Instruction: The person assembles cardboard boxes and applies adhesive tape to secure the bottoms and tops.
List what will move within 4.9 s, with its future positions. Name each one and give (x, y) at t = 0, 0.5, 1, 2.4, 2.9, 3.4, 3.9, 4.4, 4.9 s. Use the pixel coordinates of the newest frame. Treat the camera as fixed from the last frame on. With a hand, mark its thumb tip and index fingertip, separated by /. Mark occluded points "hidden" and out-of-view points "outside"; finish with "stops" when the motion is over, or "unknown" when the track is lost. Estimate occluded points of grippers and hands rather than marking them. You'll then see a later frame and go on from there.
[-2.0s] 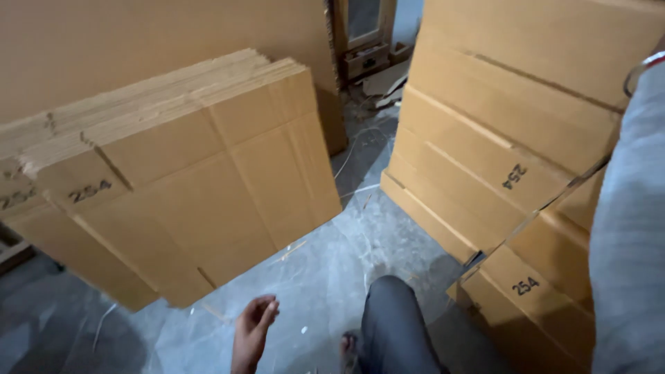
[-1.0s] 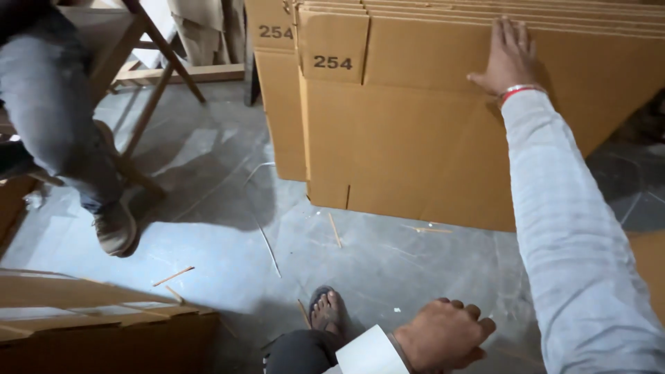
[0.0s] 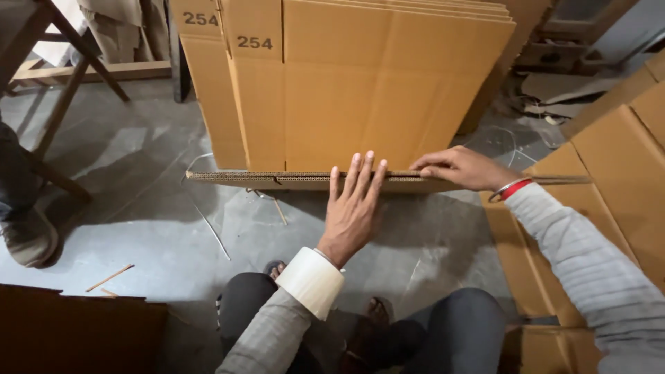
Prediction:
brown cardboard box marked 254: (390, 181) (384, 193) (383, 205) (379, 235) (376, 224) (426, 239) (395, 236) (399, 235) (405, 223)
roll of clear adhesive tape: (311, 282) (305, 282) (265, 299) (155, 279) (239, 246) (217, 259) (225, 260) (231, 302) (248, 237)
left hand: (384, 203)/(382, 162) (365, 206)/(371, 194) (354, 208)/(356, 204) (245, 241)/(244, 223) (206, 218)/(207, 195) (326, 246)/(324, 228) (335, 243)/(336, 231) (364, 262)/(333, 241) (349, 252)/(337, 237)
right hand: (425, 173)/(414, 165) (422, 184)/(419, 170) (454, 161)/(446, 143) (443, 162)/(436, 155) unknown

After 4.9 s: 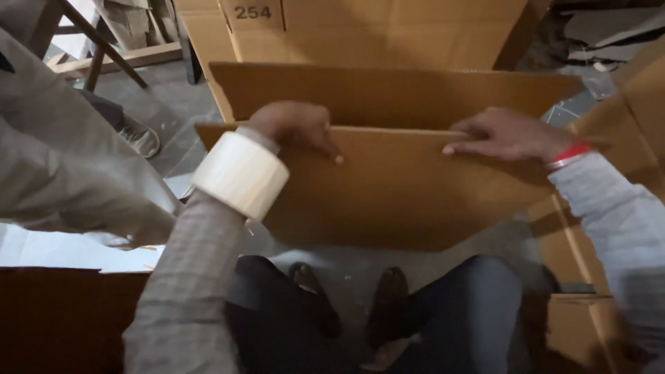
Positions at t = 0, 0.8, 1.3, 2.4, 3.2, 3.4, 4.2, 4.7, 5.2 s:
brown cardboard box marked 254: (390, 156) (370, 158) (370, 169) (367, 184) (347, 193) stops
roll of clear adhesive tape: (240, 175) (239, 202) (252, 159) (278, 269) (445, 134) (468, 134) (487, 171) (491, 179) (493, 183)
left hand: (337, 187)/(327, 177) (349, 133)/(357, 109) (353, 122)/(353, 114) (382, 213)/(377, 165) (480, 119)/(483, 117) (450, 135)/(455, 136) (460, 116)/(457, 120) (461, 130)/(446, 127) (453, 140)/(443, 140)
right hand: (451, 155)/(456, 143) (401, 209)/(406, 148) (403, 216)/(402, 161) (468, 134)/(479, 104) (453, 161)/(482, 135) (461, 156)/(506, 137) (501, 168)/(518, 141) (509, 188)/(530, 160) (512, 195)/(517, 176)

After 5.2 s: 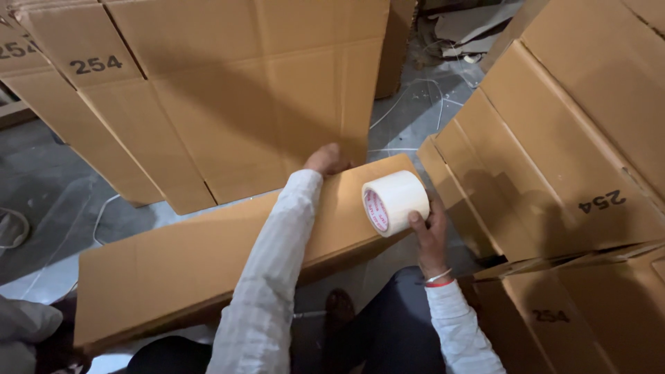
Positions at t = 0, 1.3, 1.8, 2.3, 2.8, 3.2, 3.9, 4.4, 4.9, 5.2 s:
brown cardboard box marked 254: (244, 260) (279, 247) (286, 228) (286, 228) (286, 228) (286, 228) (286, 228) (286, 228) (264, 192) (262, 191)
roll of clear adhesive tape: (396, 203) (402, 242) (382, 243) (387, 247) (391, 265) (391, 208) (370, 209) (384, 209) (329, 240) (317, 257)
left hand: (358, 157)/(351, 157) (370, 229)/(341, 172) (414, 227)/(416, 211) (401, 216)/(395, 214) (390, 225)/(398, 213) (395, 151)/(379, 123) (402, 160)/(382, 126) (218, 211)/(193, 192) (158, 223)/(95, 220) (195, 233)/(134, 229)
right hand: (413, 213)/(416, 189) (405, 231)/(400, 229) (391, 221)/(390, 215) (392, 229)/(389, 228) (400, 251)/(395, 245) (400, 204)/(404, 189) (376, 209)/(385, 199) (382, 209)/(389, 198) (324, 244)/(314, 230) (325, 261)/(313, 234)

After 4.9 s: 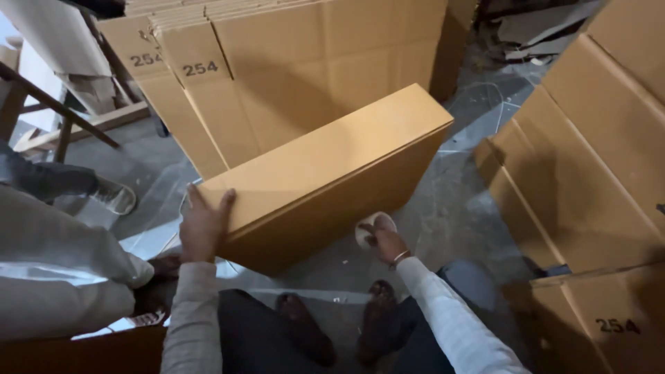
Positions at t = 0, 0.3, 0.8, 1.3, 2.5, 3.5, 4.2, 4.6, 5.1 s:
brown cardboard box marked 254: (327, 166) (326, 164) (302, 170) (302, 170) (302, 170) (302, 170) (302, 170) (331, 168) (318, 171)
roll of clear adhesive tape: (374, 231) (365, 236) (320, 274) (286, 241) (314, 257) (328, 287) (305, 253) (301, 259) (337, 268)
left hand: (232, 191)/(185, 184) (262, 202)/(215, 193) (242, 162)/(237, 169) (244, 169)/(232, 168) (322, 215)/(316, 206) (317, 237)/(315, 235) (282, 161)/(270, 169) (281, 166)/(270, 174) (297, 192)/(284, 184)
right hand: (368, 234)/(361, 219) (373, 241)/(363, 215) (323, 277)/(319, 231) (287, 244)/(285, 216) (318, 242)/(321, 227) (325, 279)/(321, 271) (307, 251)/(316, 234) (312, 259)/(318, 239) (345, 253)/(337, 243)

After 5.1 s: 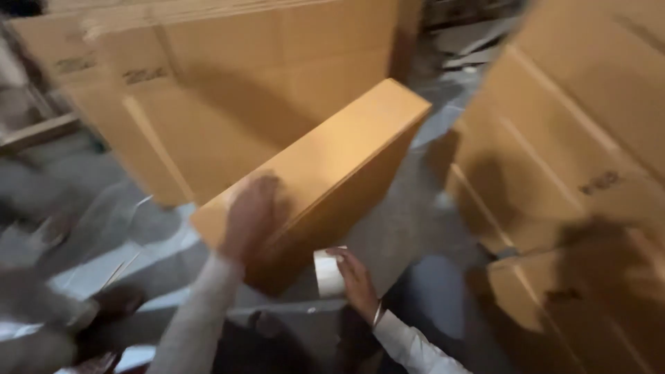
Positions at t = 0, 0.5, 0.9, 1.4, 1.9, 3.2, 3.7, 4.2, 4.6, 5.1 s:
brown cardboard box marked 254: (317, 177) (317, 182) (317, 182) (327, 185) (402, 145) hidden hidden hidden hidden hidden
brown cardboard box marked 254: (249, 99) (249, 99) (249, 99) (249, 99) (249, 99) (249, 99) (249, 99) (249, 99) (249, 99) (230, 62)
roll of clear adhesive tape: (331, 272) (346, 255) hidden hidden hidden hidden hidden hidden (263, 301) (259, 300)
left hand: (292, 199)/(277, 192) (318, 250)/(314, 252) (335, 272)/(336, 257) (224, 219)/(218, 213) (270, 264)/(269, 252) (355, 242)/(357, 216) (325, 252)/(332, 232) (341, 253)/(344, 234) (344, 243)/(344, 227) (331, 220)/(328, 203)
right hand: (339, 257)/(329, 248) (344, 280)/(383, 228) (314, 311)/(340, 268) (311, 232)/(326, 227) (390, 300)/(385, 260) unknown

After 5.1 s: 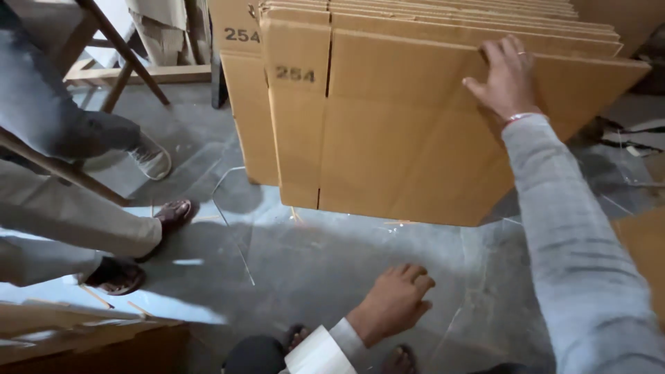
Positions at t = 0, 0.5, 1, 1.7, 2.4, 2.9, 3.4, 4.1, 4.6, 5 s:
brown cardboard box marked 254: (416, 125) (439, 222) (425, 320) (411, 310) (437, 316) (442, 307) (439, 304) (432, 301) (434, 305) (424, 303)
roll of clear adhesive tape: (319, 356) outside outside outside outside (158, 334) (117, 324) (153, 351) (163, 339) outside
left hand: (426, 307)/(430, 287) (428, 308)/(436, 281) (453, 331)/(436, 274) (363, 319)/(350, 322) (288, 262)/(226, 243) (294, 301)/(306, 272) (231, 226)/(209, 200) (216, 210)/(233, 201) (183, 229)/(188, 232) (188, 283)/(183, 258)
right hand: (464, 84)/(483, 50) (522, 186)/(537, 183) (466, 279)/(452, 267) (507, 270)/(501, 244) (541, 252)/(535, 237) (529, 263)/(521, 236) (542, 279)/(530, 260) (541, 269)/(530, 256) (543, 278)/(532, 263) (539, 291)/(545, 251)

